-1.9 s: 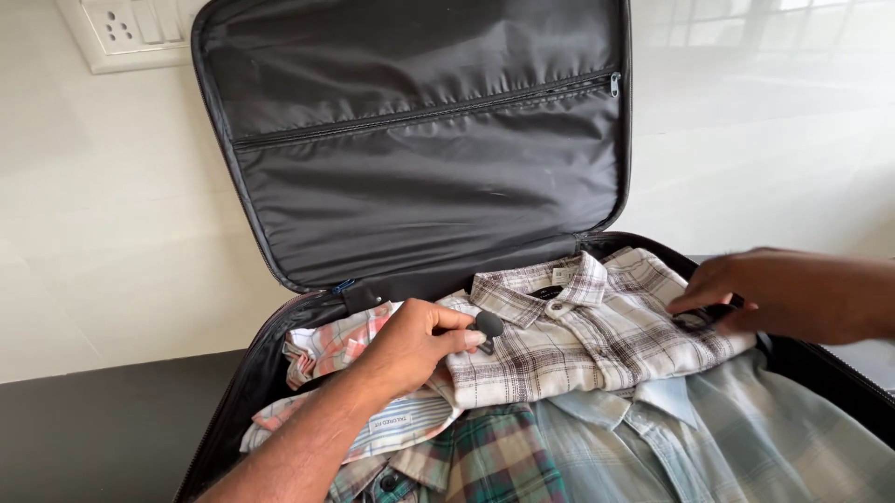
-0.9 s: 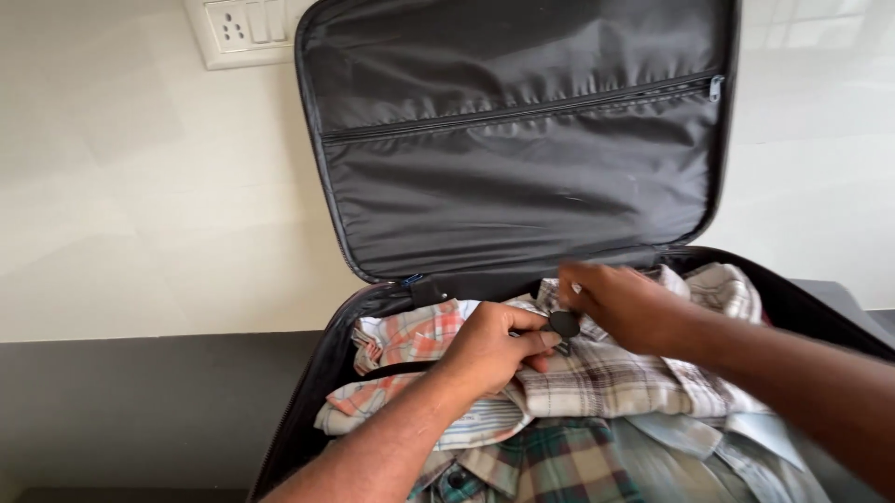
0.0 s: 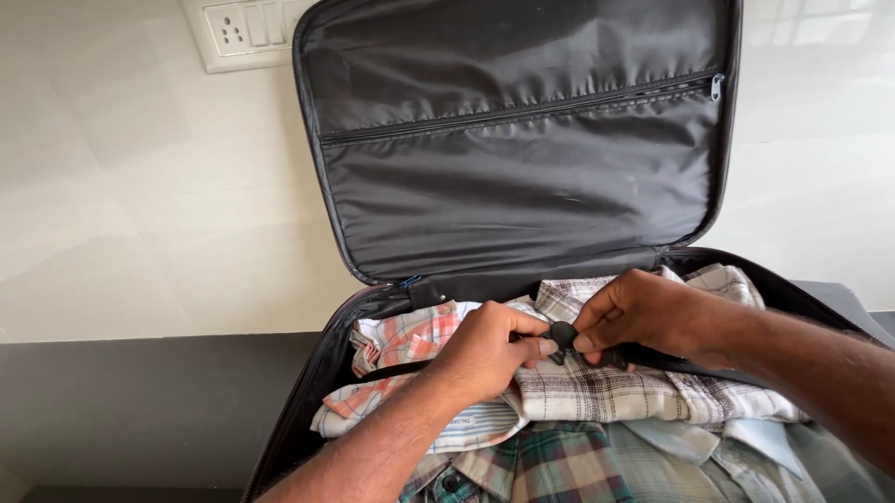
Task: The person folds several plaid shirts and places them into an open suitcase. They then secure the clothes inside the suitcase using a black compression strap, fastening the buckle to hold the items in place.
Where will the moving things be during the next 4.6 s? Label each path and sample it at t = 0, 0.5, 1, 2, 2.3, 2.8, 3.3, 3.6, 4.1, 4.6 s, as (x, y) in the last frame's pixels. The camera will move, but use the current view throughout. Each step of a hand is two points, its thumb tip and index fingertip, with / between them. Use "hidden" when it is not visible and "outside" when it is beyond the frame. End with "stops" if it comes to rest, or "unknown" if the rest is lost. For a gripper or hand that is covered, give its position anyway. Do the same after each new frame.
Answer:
black strap with round disc buckle: (561, 337) (551, 326) (544, 347) (497, 343) (559, 296) (574, 334) (561, 351) (559, 358) (554, 343) (563, 344)
black strap with ring buckle: (604, 355) (603, 346) (642, 338) (795, 345) (792, 336) (579, 306) (575, 349) (578, 361) (579, 332) (581, 349)
left hand: (552, 349)/(550, 348) (535, 343)/(536, 353) (538, 356)/(519, 374) (495, 358)/(479, 369) (560, 306)/(560, 326) (575, 343)/(567, 363) (554, 362)/(554, 372) (553, 372)/(549, 381) (555, 357)/(545, 372) (560, 360)/(553, 373)
right hand: (578, 347)/(572, 352) (567, 331)/(576, 341) (617, 333)/(622, 346) (830, 303)/(805, 310) (802, 344)/(846, 349) (575, 301)/(590, 324) (573, 348)/(559, 355) (572, 353)/(554, 361) (589, 323)/(593, 324) (591, 373)/(596, 364)

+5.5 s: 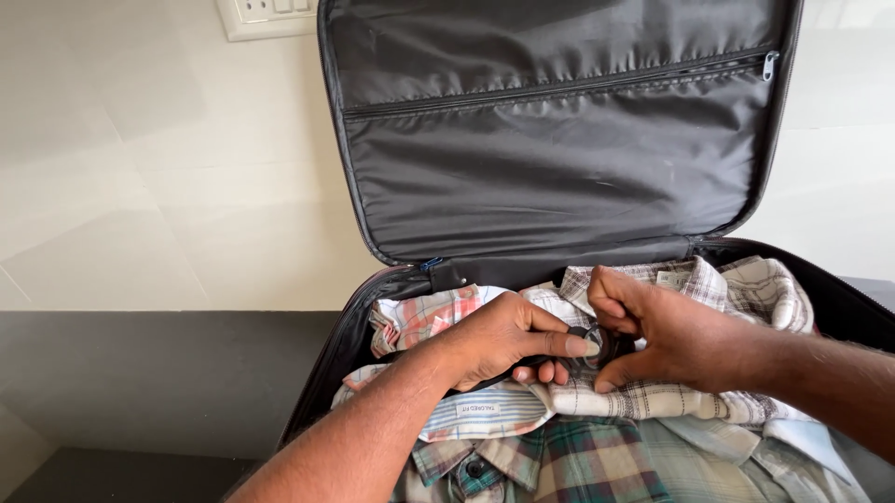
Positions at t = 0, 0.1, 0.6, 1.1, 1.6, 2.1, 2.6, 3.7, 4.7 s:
black strap with round disc buckle: (578, 340) (582, 342) (581, 339) (572, 346) (570, 354) (555, 346) (562, 303) (566, 321) (578, 328)
black strap with ring buckle: (604, 344) (610, 346) (608, 347) (599, 349) (584, 353) (575, 331) (587, 294) (591, 326) (598, 332)
left hand: (582, 347)/(577, 362) (593, 349)/(588, 361) (596, 350)/(588, 361) (568, 369)/(583, 357) (561, 373)/(579, 314) (549, 371)/(564, 345) (557, 306)/(567, 319) (558, 318)/(569, 327) (565, 325)/(577, 330)
right hand: (591, 388)/(615, 320) (592, 394)/(605, 324) (615, 380)/(614, 345) (608, 364)/(614, 361) (588, 369)/(586, 369) (576, 347)/(578, 337) (589, 311)/(603, 328) (599, 329)/(608, 337) (597, 322)/(602, 323)

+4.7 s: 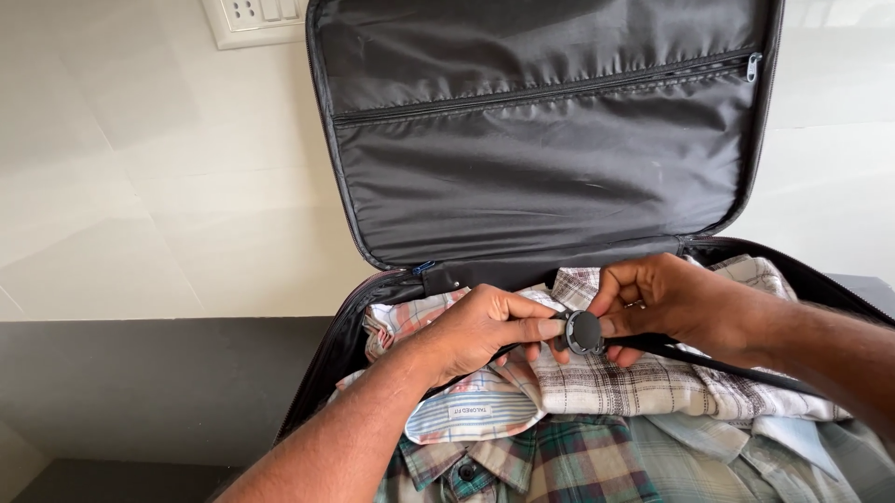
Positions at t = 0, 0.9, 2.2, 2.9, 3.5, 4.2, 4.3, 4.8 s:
black strap with round disc buckle: (571, 330) (569, 336) (560, 358) (571, 360) (564, 363) (540, 362) (539, 360) (543, 332)
black strap with ring buckle: (590, 333) (591, 336) (591, 354) (600, 358) (597, 360) (571, 366) (570, 365) (573, 331)
left hand: (558, 326)/(570, 331) (556, 337)/(566, 349) (529, 367)/(524, 358) (570, 391)/(533, 367) (531, 341)/(523, 355) (522, 379)/(526, 358) (522, 369)/(522, 352) (537, 315)/(531, 313)
right hand: (590, 323)/(594, 324) (594, 325)/(595, 328) (646, 356)/(631, 345) (614, 354)/(613, 349) (589, 345)/(589, 337) (552, 360)/(552, 350) (553, 358)/(550, 347) (568, 348)/(562, 325)

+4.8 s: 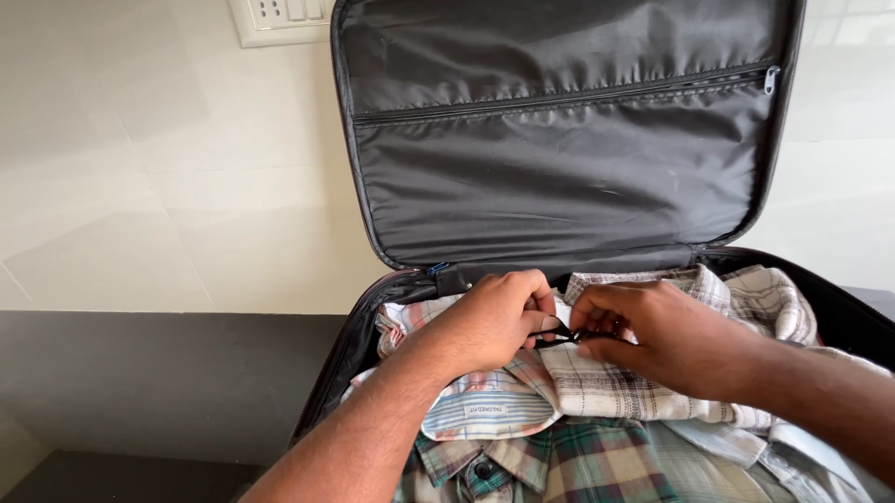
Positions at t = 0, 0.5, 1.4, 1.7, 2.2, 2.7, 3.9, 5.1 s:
black strap with round disc buckle: (557, 335) (557, 335) (559, 335) (573, 330) (564, 354) (560, 354) (568, 346) (561, 349)
black strap with ring buckle: (587, 335) (585, 330) (591, 333) (600, 329) (604, 353) (600, 356) (610, 345) (604, 348)
left hand: (550, 318)/(545, 317) (556, 335)/(558, 327) (559, 328)/(553, 324) (553, 319)/(552, 311) (551, 345)/(555, 341) (539, 366)/(546, 354) (550, 355)/(556, 346) (559, 337)/(554, 336)
right hand: (582, 352)/(576, 329) (573, 344)/(569, 322) (580, 347)/(576, 328) (587, 340)/(587, 322) (598, 372)/(594, 343) (596, 377)/(587, 343) (586, 378)/(566, 328) (576, 377)/(563, 326)

